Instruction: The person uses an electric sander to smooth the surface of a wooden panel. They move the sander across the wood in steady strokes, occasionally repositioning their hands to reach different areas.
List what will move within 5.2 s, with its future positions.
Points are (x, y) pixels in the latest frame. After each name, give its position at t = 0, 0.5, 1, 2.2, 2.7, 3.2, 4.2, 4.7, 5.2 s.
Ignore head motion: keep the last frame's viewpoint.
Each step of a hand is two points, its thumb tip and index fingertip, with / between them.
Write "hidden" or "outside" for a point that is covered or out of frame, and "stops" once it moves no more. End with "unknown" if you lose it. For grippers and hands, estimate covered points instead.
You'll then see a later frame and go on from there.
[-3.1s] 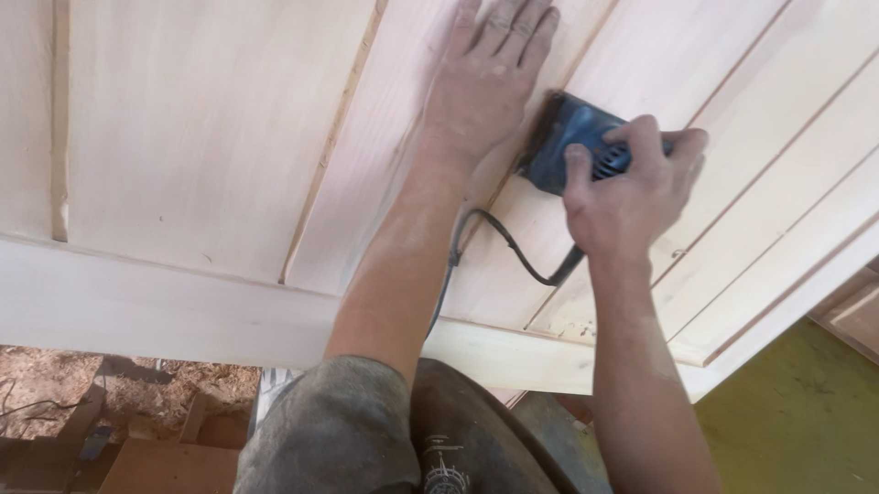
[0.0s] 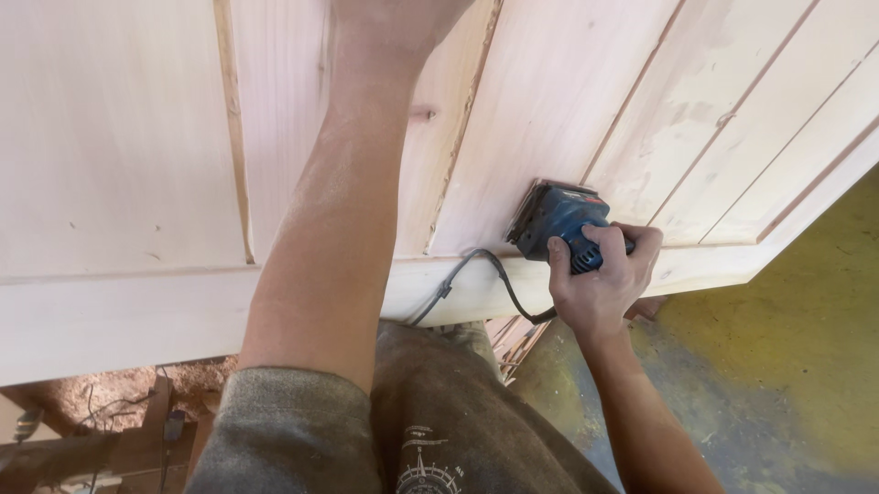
blue corded electric palm sander: (563, 225) (600, 234) (617, 227) (713, 131) (714, 119) (715, 105) (610, 208) (634, 183) (661, 155)
right hand: (557, 241)/(587, 233) (590, 250)/(620, 241) (601, 238)/(625, 226) (730, 129)/(747, 120) unknown

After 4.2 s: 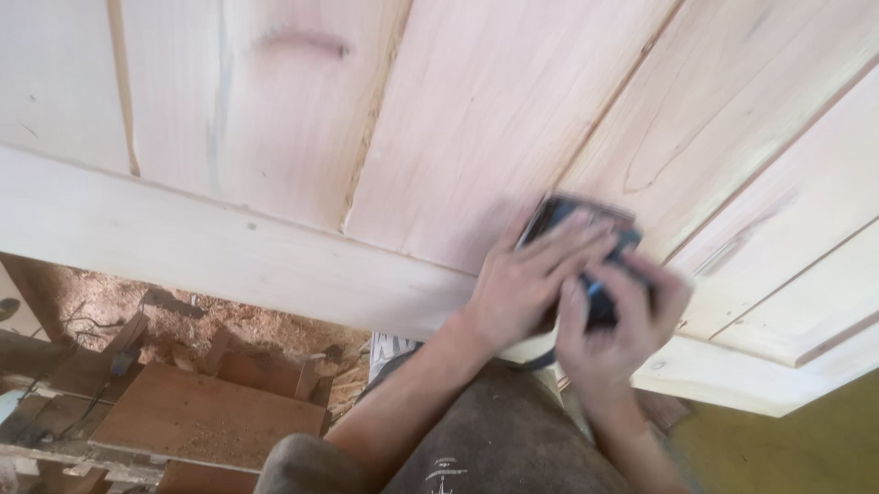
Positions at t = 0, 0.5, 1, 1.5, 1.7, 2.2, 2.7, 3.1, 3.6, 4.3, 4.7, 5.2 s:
blue corded electric palm sander: (584, 250) (617, 225) (660, 200) outside outside outside outside outside outside outside outside outside
left hand: (586, 278)/(610, 238) (612, 245)/(650, 193) (545, 45)/outside outside outside outside outside outside outside outside outside outside
right hand: (575, 279)/(593, 270) (617, 234)/(644, 212) (629, 216)/(668, 200) outside outside outside outside outside unknown

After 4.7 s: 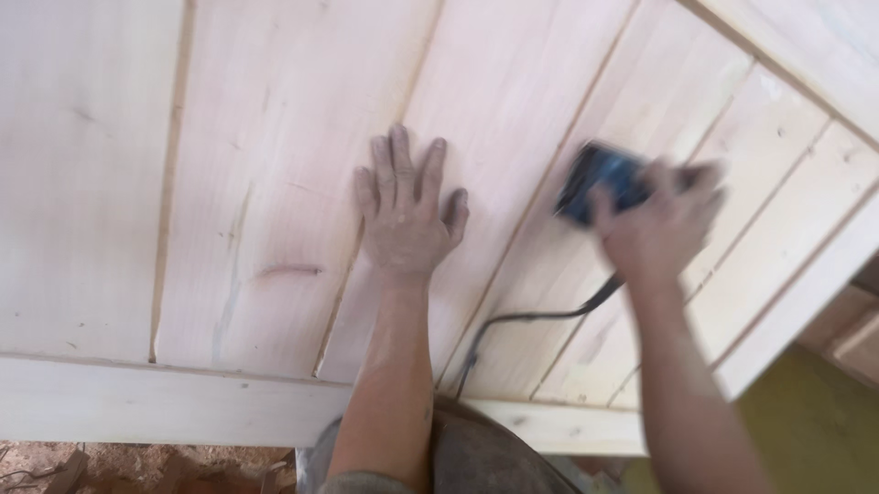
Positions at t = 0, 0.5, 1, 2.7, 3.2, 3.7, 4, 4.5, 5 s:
blue corded electric palm sander: (607, 188) (605, 186) (661, 126) (697, 99) (607, 253) (540, 368) (543, 400) (512, 398) (525, 316)
left hand: (458, 192)/(437, 141) (457, 188)/(435, 136) (455, 188)/(436, 135) (443, 192)/(423, 145) (445, 187)/(425, 137) (493, 271)/(465, 248) (527, 397)/(582, 373) (498, 407)/(518, 381) (500, 328)/(523, 297)
right hand: (607, 187)/(646, 171) (601, 198)/(644, 182) (661, 146)/(702, 132) (711, 94)/(759, 77) unknown

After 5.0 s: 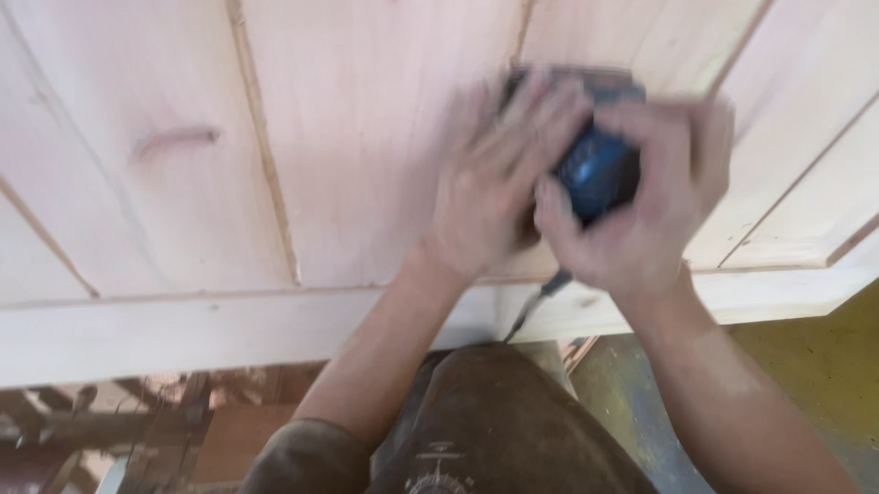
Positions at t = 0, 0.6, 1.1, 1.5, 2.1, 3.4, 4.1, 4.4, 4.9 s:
blue corded electric palm sander: (577, 144) (659, 42) (602, 112) (559, 257) (575, 229) (636, 265) (755, 262) (713, 270) (723, 228)
left hand: (542, 175)/(570, 111) (565, 120)/(610, 21) (564, 156)/(580, 74) (529, 255)/(547, 214) (530, 228)/(531, 185) (608, 290)/(606, 249) (734, 272)/(760, 247) (718, 353)/(745, 279) (807, 264)/(817, 199)
right hand: (552, 191)/(610, 146) (632, 103)/(681, 54) (580, 149)/(630, 114) (527, 276)/(571, 247) (547, 254)/(598, 209) (619, 303)/(653, 285) (735, 296)/(784, 269) (756, 309)/(765, 276) (801, 245)/(772, 223)

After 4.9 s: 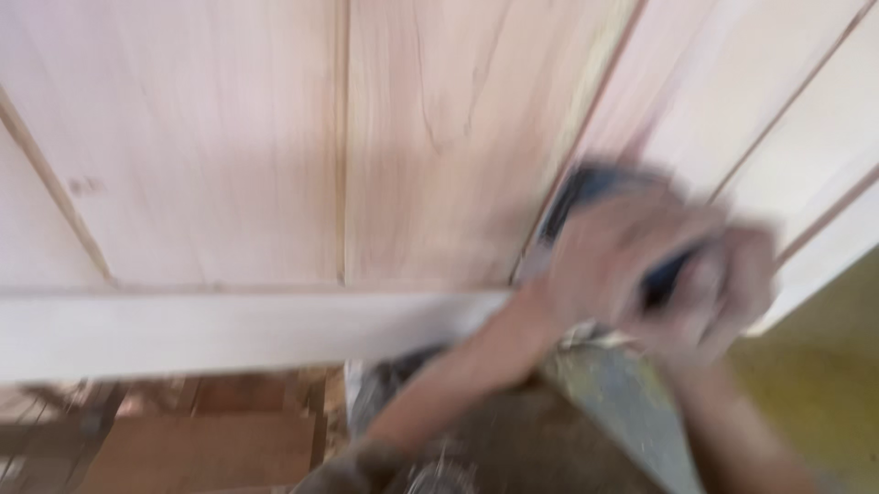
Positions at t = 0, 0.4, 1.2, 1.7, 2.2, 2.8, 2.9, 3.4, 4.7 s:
blue corded electric palm sander: (629, 240) (592, 279) (743, 60) (748, 145) (732, 203) (730, 121) outside outside hidden
left hand: (714, 286)/(725, 211) (637, 312)/(651, 247) (775, 98)/(774, 39) (771, 158)/(780, 104) (742, 222)/(749, 172) (752, 131)/(765, 74) (857, 7)/outside outside unknown
right hand: (705, 263)/(683, 238) (628, 278)/(629, 262) (759, 112)/(754, 89) (756, 160)/(761, 150) (713, 217)/(731, 209) (740, 125)/(749, 124) (826, 18)/(822, 31) outside unknown

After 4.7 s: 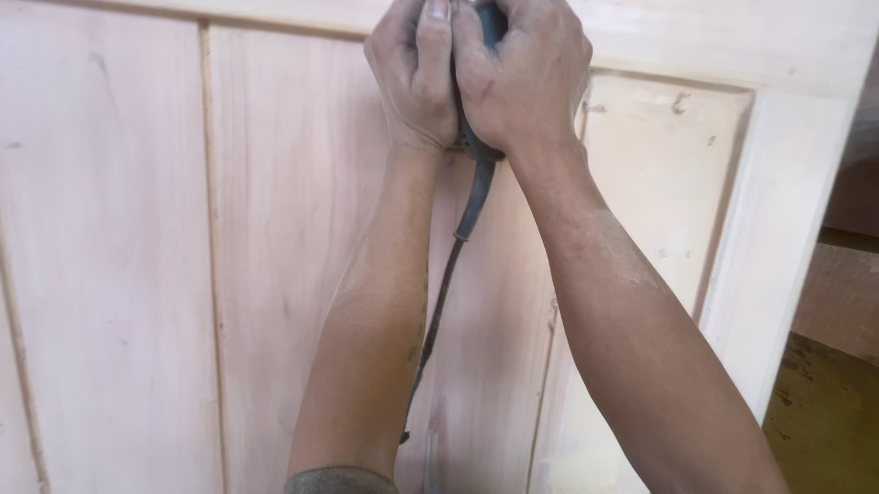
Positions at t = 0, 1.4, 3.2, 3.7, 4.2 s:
blue corded electric palm sander: (478, 69) (511, 147) hidden (595, 107) (503, 148)
left hand: outside (498, 80)/(503, 74) unknown
right hand: outside (552, 101)/(555, 108) unknown

